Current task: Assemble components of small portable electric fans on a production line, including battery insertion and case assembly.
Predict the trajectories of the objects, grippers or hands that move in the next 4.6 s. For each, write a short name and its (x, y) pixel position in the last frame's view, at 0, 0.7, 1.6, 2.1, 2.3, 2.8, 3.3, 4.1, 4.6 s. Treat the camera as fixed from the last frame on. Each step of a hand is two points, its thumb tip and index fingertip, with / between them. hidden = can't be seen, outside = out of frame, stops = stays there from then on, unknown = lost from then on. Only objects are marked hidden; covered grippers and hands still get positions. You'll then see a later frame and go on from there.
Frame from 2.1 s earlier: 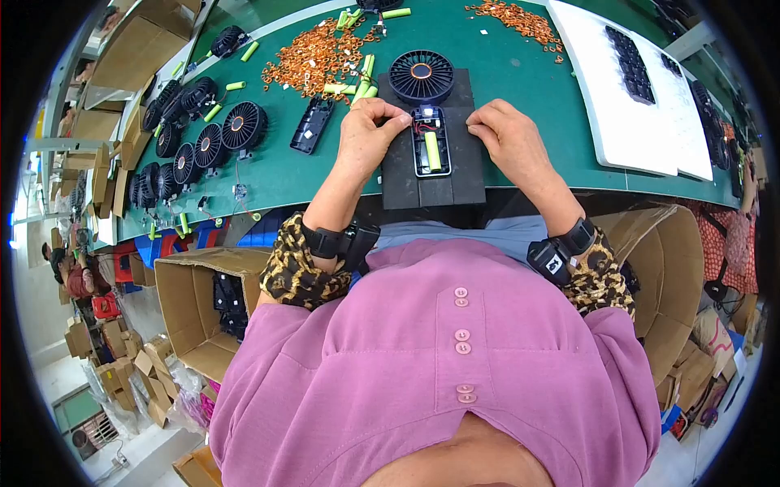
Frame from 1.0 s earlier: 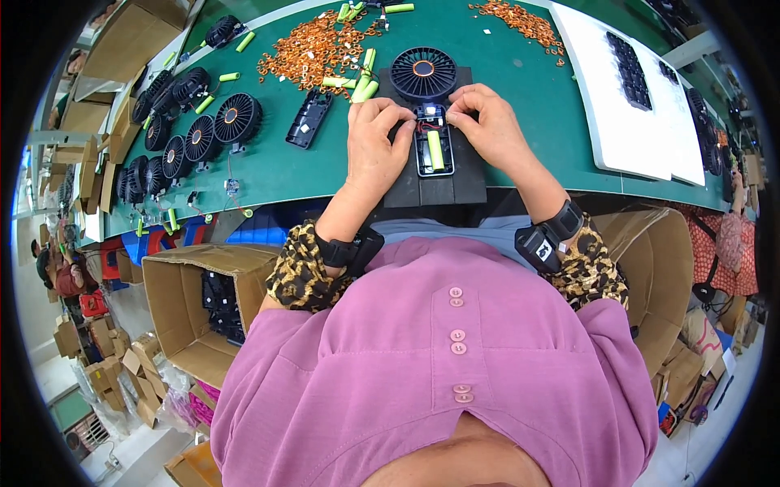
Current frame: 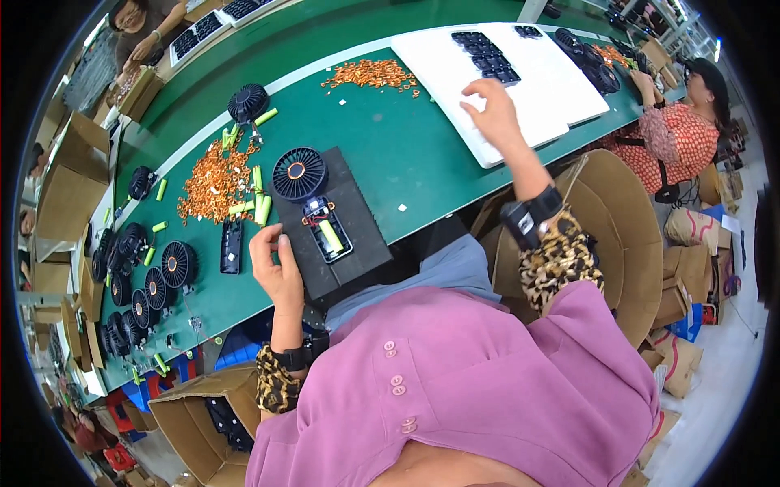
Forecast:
navy fan handle cover: hidden (449, 94) (304, 227) (312, 233) (305, 236) (301, 243) (305, 241) (303, 243) (306, 265)
left hand: (283, 239)/(280, 227) (295, 224)/(291, 210) (292, 191)/(303, 190) (280, 224)/(291, 222) (282, 225)/(292, 221) (284, 226)/(293, 223) (283, 224)/(294, 223) (344, 256)/(328, 231) (330, 187)/(325, 161)
right hand: (461, 104)/(465, 96) (461, 98)/(461, 92) (350, 224)/(338, 186) (336, 233)/(336, 192) (328, 232)/(330, 192) (326, 222)/(327, 198) (327, 221)/(333, 200) (351, 185)/(343, 177) (285, 222)/(254, 187)

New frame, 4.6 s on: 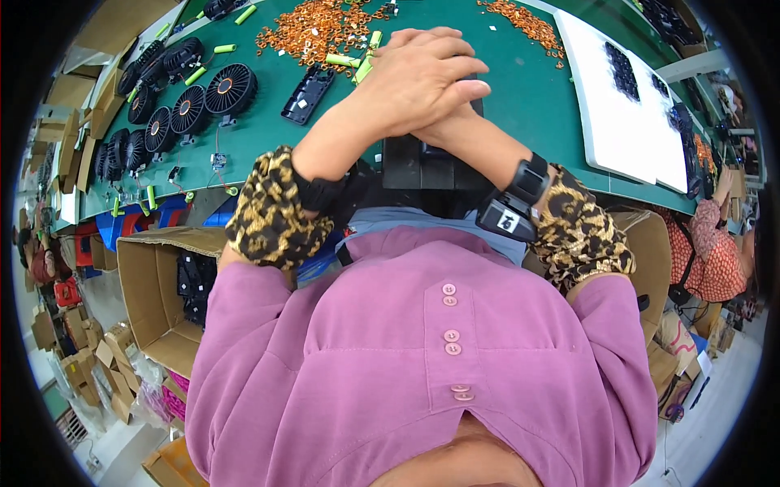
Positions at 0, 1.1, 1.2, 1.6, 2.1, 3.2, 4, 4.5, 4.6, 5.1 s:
navy handheld fan with copper hub ring: hidden (447, 80) (461, 75) outside outside outside stops
navy fan handle cover: (434, 147) (449, 121) (458, 115) outside outside outside stops
black fan handle back shell: (307, 94) (307, 94) (307, 94) (309, 89) (313, 98) (339, 111) (341, 108) (346, 107) (347, 104) (345, 99)
left hand: (477, 91)/(480, 65) (430, 162)/(445, 127) (434, 156)/(452, 122) (313, 97)/(307, 78) (316, 113)/(286, 86) (299, 91)/(331, 64) (303, 91)/(325, 60) (309, 86)/(329, 55) stops
right hand: (387, 98)/(381, 45) (455, 38)/(459, 37) (474, 32)/(468, 32) outside outside (354, 128)/(351, 122) (359, 124)/(360, 117) (366, 116)/(361, 112) (373, 110)/(370, 103) (363, 117)/(363, 109)

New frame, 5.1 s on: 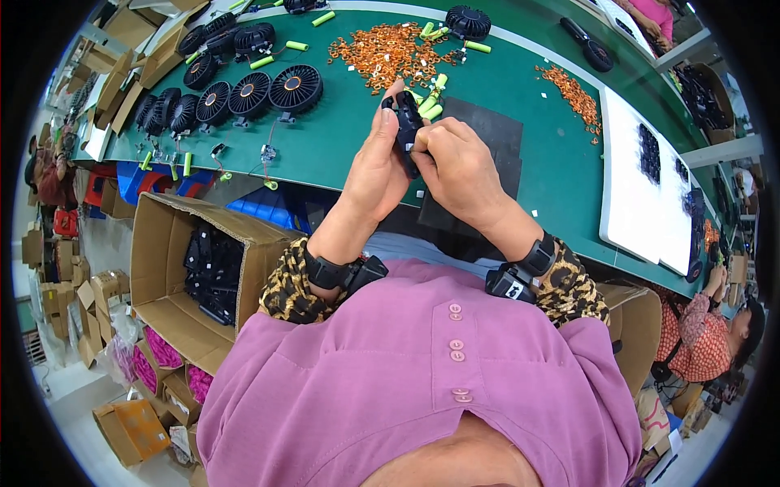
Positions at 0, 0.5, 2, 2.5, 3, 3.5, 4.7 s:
black fan handle back shell: (407, 131) (407, 133) (364, 139) (362, 137) (476, 62) (477, 64) (488, 99)
round fan head with wired circuit board: (468, 22) (468, 22) (462, 29) (493, 23) (539, 37) (547, 49) (590, 89)
green battery with red wire: (478, 46) (478, 46) (478, 46) (492, 51) (508, 85) (516, 93) (552, 163)
left hand: (383, 108)/(403, 83) (383, 112)/(394, 79) (333, 115)/(358, 99) (331, 114)/(361, 103) (504, 89)/(484, 51) (502, 85)/(494, 70) (469, 47)/(501, 65)
right hand: (419, 152)/(423, 146) (424, 147)/(428, 145) (455, 3)/outside (477, 12)/outside (520, 36)/(539, 4) (522, 56)/(541, 21) (605, 56)/(592, 36)

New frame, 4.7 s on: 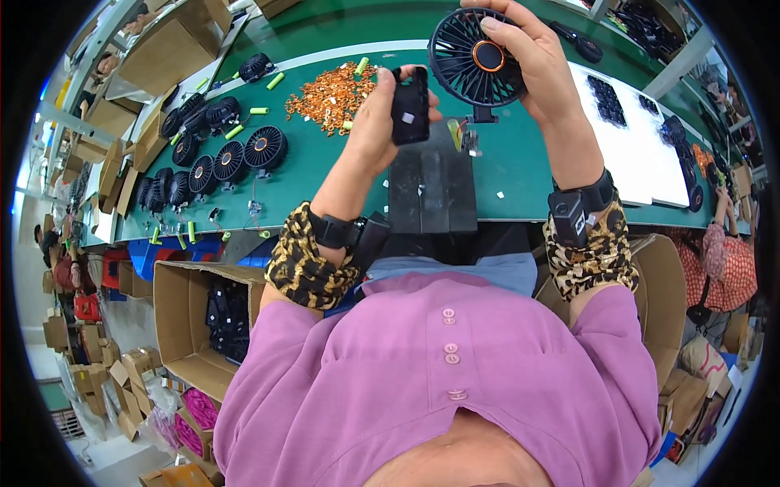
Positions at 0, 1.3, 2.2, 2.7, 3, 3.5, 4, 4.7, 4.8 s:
black fan handle back shell: (409, 106) (435, 196) (425, 189) (432, 179) stops
round fan head with wired circuit board: (480, 57) (438, 130) (429, 127) stops
green battery with red wire: (456, 134) (452, 231) (450, 225) (461, 201) (461, 201) hidden hidden hidden hidden
left hand: (377, 69)/(417, 72) (439, 182)/(419, 160) (412, 171)/(406, 148) (430, 215)/(429, 155) (423, 190)/(433, 152) (424, 185)/(426, 148) (423, 192)/(421, 163) (424, 193)/(416, 170) (424, 193)/(416, 170)
right hand: (479, 21)/(464, 11) (441, 102)/(435, 98) (432, 101)/(429, 100) (439, 127)/(444, 120) (448, 175)/(446, 160) (453, 163)/(460, 159) (444, 155)/(449, 158) (434, 157)/(441, 159) (434, 158)/(440, 159)

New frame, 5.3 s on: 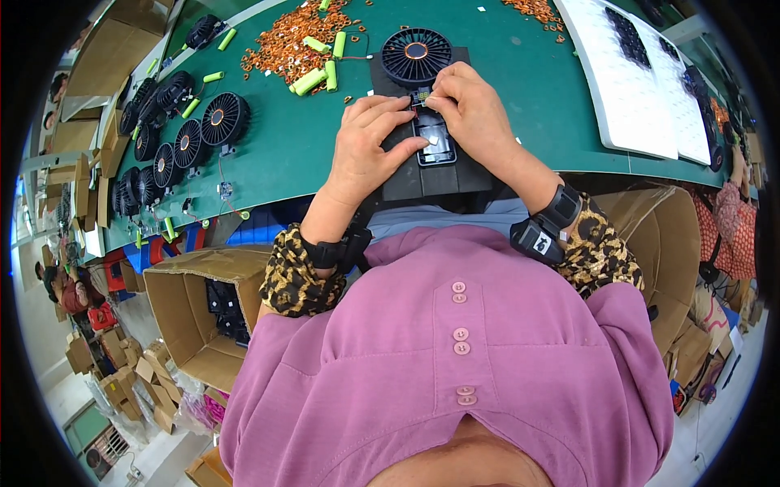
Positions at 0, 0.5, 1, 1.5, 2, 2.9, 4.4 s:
green battery with red wire: hidden hidden (482, 128) (485, 130) (479, 125) (445, 122) (433, 135)
left hand: (421, 141)/(412, 116) (413, 107)/(423, 98) (411, 119)/(434, 103) (395, 123)/(423, 100) (412, 124)/(447, 97) (421, 114)/(424, 107) (349, 109)/(352, 101)
right hand: (430, 100)/(439, 100) (442, 104)/(440, 91) (461, 127)/(457, 100) (461, 134)/(461, 100) (476, 143)/(483, 123) (450, 136)/(452, 123) (484, 24)/(481, 18)

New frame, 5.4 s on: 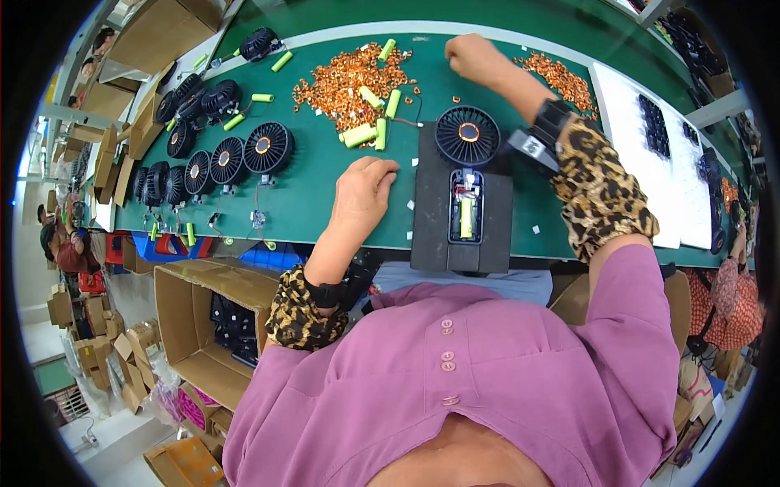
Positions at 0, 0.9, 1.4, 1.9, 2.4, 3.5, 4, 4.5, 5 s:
navy fan handle cover: hidden hidden hidden hidden hidden hidden (617, 128) (486, 211) (488, 199)
left hand: (391, 176)/(392, 168) (430, 182)/(430, 177) (438, 177)/(433, 173) (440, 179)/(437, 173) unknown
right hand: (455, 59)/(451, 57) (531, 158)/(530, 154) (535, 164)/(536, 162) (509, 178)/(509, 175) (483, 179)/(488, 179) (641, 137)/(641, 131) (621, 151)/(621, 142) (487, 248)/(508, 211) (489, 226)/(499, 187)

